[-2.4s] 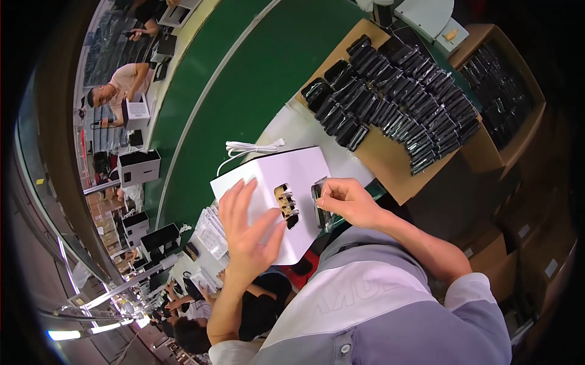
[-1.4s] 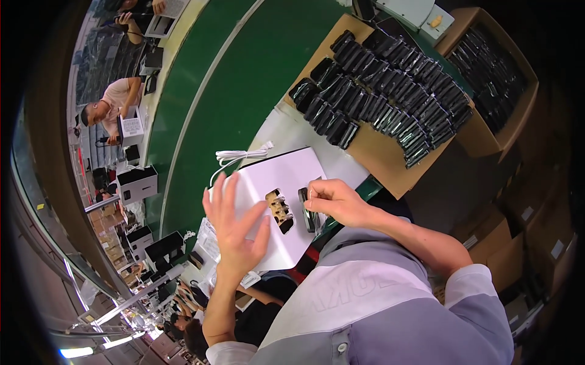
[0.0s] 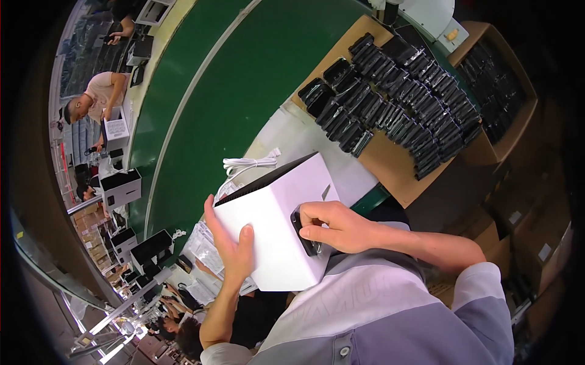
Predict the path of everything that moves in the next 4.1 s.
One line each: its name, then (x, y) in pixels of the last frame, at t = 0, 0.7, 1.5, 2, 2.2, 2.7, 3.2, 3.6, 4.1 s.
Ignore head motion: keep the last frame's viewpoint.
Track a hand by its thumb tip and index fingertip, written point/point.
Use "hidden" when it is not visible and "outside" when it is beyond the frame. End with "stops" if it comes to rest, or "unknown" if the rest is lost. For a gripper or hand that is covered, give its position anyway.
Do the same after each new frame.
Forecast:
white and black appliance with cord: (274, 224) (258, 227) (274, 241) (276, 237) (273, 241) (201, 130) outside outside outside
black control panel: (305, 232) (307, 226) (306, 226) (310, 217) (313, 217) hidden hidden hidden hidden
left hand: (248, 224)/(212, 198) (253, 224)/(217, 195) (249, 222)/(217, 194) (244, 224)/(225, 207) (255, 238)/(257, 232) (199, 121)/(191, 134) outside outside (215, 45)/(202, 39)
right hand: (304, 234)/(317, 231) (312, 246)/(325, 239) (329, 211)/(325, 190) (329, 172)/(318, 143) (409, 97)/(395, 91) unknown

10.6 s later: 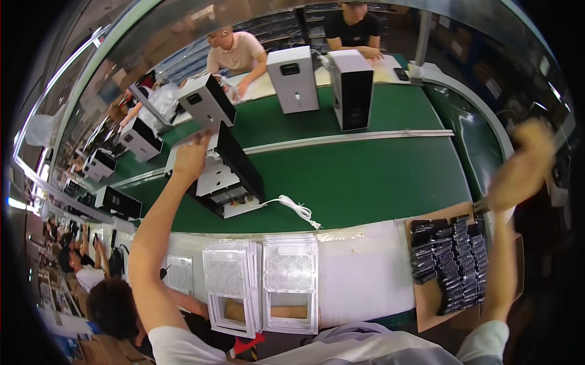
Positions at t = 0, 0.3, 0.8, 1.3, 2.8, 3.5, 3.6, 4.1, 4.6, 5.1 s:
white and black appliance with cord: (219, 172) (319, 164) (401, 269) (392, 273) stops
white cover frame with grille: (290, 283) (290, 283) (290, 283) (290, 283) (420, 267) (380, 271) (381, 271) (380, 269) (376, 261) (369, 263)
left hand: (220, 143)/(230, 117) (262, 136)/(282, 96) (393, 214)/(408, 209) (377, 229)/(385, 215) (370, 257)/(361, 235) (376, 221)/(378, 215) (377, 222)/(378, 216) (389, 222)/(390, 215) (388, 221)/(388, 211) (389, 224)/(400, 207)
right hand: (528, 156)/(527, 145) (414, 235)/(381, 242) (428, 276)/(430, 263) (415, 285)/(418, 273) (459, 296)/(449, 288) (380, 318)/(367, 327) (381, 318)/(367, 327) (371, 312)/(381, 302) (336, 308)/(350, 283) (370, 308)/(386, 288)

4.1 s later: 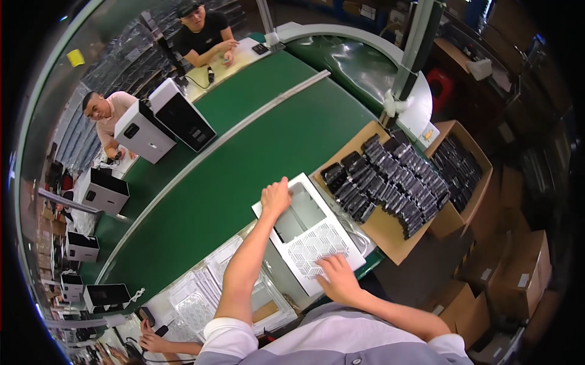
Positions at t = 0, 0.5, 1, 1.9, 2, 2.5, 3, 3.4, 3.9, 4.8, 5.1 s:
white and black appliance with cord: (308, 237) (308, 237) (308, 237) (313, 240) (293, 236) (297, 228) stops
black control panel: hidden hidden hidden (371, 224) (378, 226) (392, 233) (377, 239) (367, 247) (372, 254) (388, 256) (381, 252)
black control panel: hidden hidden hidden (384, 222) (393, 225) (413, 230) (398, 235) (397, 224) (412, 219) stops
left hand: (286, 193)/(283, 187) (286, 193)/(280, 184) (284, 195)/(282, 175) (285, 238)/(280, 240) (258, 228)/(253, 232) (351, 244)/(351, 240) (377, 244)/(376, 246) (356, 245)/(355, 254) (357, 257)/(359, 250) (373, 261)/(376, 257) (361, 253)/(365, 250)
right hand: (317, 277)/(317, 264) (288, 292)/(279, 265) (316, 274)/(313, 249) (376, 221)/(374, 226) (384, 224)/(385, 229) (401, 234)/(400, 241) (387, 241)/(385, 245) (388, 231)/(390, 233) (385, 251)/(371, 255) (389, 242)/(384, 259) (396, 233)/(382, 243)

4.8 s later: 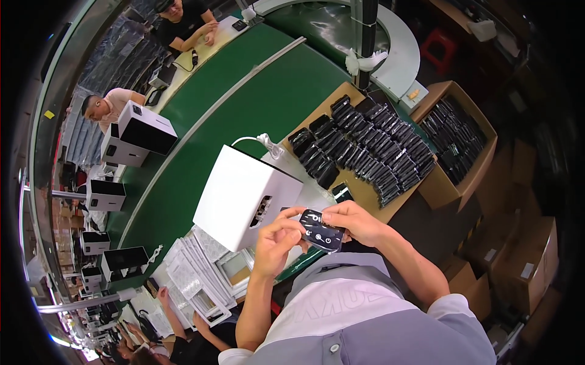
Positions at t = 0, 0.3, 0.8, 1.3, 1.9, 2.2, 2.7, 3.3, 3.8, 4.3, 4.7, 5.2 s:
white and black appliance with cord: (245, 197) (245, 197) (245, 197) (245, 197) (245, 197) (245, 197) (245, 197) (245, 197) (245, 197) (245, 197) (250, 203) (254, 209)
black control panel: (321, 230) (318, 224) (310, 213) (309, 210) (317, 219) (326, 228) (328, 232) (323, 231) (305, 207) (318, 206) (298, 213) (290, 205)
left hand: (299, 234)/(304, 229) (293, 224)/(299, 221) (286, 217)/(290, 212) (295, 223)/(294, 215) (296, 225)/(286, 203) (301, 231)/(295, 209) (304, 229)/(303, 223) (305, 229)/(307, 221) (300, 223)/(303, 217) (208, 189)/(199, 174) (217, 183)/(223, 188) (216, 203)/(214, 197)
right hand: (324, 214)/(321, 231) (334, 205)/(322, 214) (322, 235)/(325, 227) (330, 216)/(337, 212) (337, 212)/(334, 197) (342, 206)/(340, 207) (341, 213)/(343, 212) (345, 218)/(342, 217) (317, 217)/(314, 217) (322, 205)/(326, 212) (301, 209)/(305, 217) (288, 201)/(296, 208)

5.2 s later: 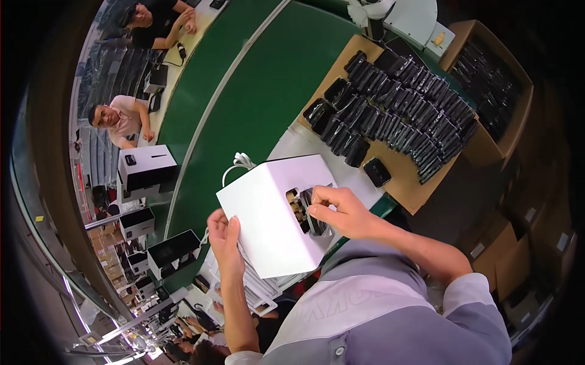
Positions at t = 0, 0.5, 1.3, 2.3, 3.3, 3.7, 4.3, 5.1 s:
white and black appliance with cord: (277, 214) (275, 216) (273, 217) (279, 219) (198, 64) (198, 28) (188, 43) (188, 43)
black control panel: (314, 212) (303, 211) (301, 209) (307, 213) (225, 58) hidden hidden hidden
left hand: (234, 218)/(231, 210) (238, 208)/(228, 193) (242, 208)/(231, 192) (243, 229)/(229, 215) (173, 63)/(176, 68) (166, 28)/(171, 29) (163, 69)/(172, 69) (173, 262)/(153, 252)
right hand: (310, 209)/(322, 212) (300, 209)/(316, 210) (300, 218)/(316, 213) (303, 247)/(294, 224) outside outside outside outside

